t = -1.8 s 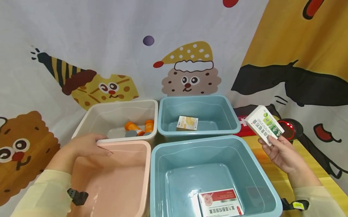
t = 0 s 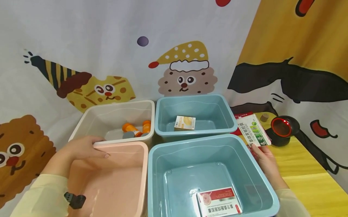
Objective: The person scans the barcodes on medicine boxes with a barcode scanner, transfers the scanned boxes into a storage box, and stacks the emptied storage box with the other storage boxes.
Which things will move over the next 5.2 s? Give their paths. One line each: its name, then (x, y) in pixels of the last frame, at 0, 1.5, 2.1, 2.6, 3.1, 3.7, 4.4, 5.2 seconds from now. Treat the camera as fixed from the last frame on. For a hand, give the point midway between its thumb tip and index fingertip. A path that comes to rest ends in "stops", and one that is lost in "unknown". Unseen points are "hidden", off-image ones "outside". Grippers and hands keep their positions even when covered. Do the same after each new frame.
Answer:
green and white medicine box: (254, 131) (259, 113) (228, 101) (219, 105) (217, 126) (208, 124) stops
right hand: (256, 142) (264, 126) (248, 101) (239, 102) (230, 125) (214, 174) (227, 199) (224, 199)

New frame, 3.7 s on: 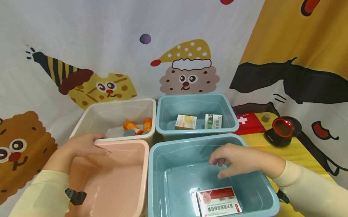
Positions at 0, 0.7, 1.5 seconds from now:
right hand: (215, 173) (227, 198) (225, 199)

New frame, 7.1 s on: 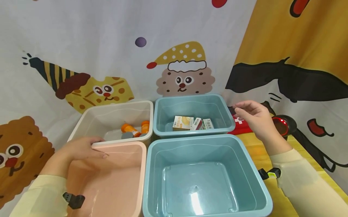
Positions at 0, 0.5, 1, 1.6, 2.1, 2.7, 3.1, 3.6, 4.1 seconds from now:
blue plastic storage box: (203, 180) (203, 180) (203, 180) (203, 180) (202, 179) (207, 178) (209, 179) (212, 178) (213, 177)
left hand: (107, 152) (107, 152) (107, 152) (122, 141) (156, 155) (161, 155) (158, 161) (160, 161) (161, 158)
right hand: (237, 107) (234, 115) (229, 129) (235, 141) (238, 160) (245, 154) (248, 153) (253, 150) (258, 152)

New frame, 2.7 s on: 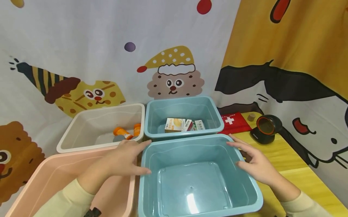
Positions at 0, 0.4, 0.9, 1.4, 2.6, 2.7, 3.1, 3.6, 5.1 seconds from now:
blue plastic storage box: (196, 178) (198, 178) (201, 178) (202, 176) (199, 158) (197, 156) (179, 150) (158, 141) (29, 168)
left hand: (151, 156) (148, 162) (150, 162) (151, 160) (141, 132) (137, 131) (114, 122) (83, 106) outside
right hand: (233, 153) (235, 152) (240, 149) (244, 151) (250, 119) (247, 115) (236, 106) (226, 91) (101, 125)

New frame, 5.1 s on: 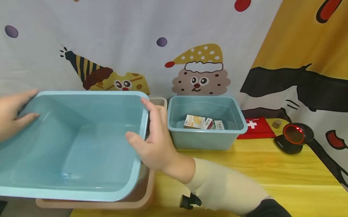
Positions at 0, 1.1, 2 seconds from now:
blue plastic storage box: (73, 145) (81, 159) (92, 166)
left hand: (34, 99) (52, 126) (70, 134)
right hand: (135, 115) (136, 132) (140, 144)

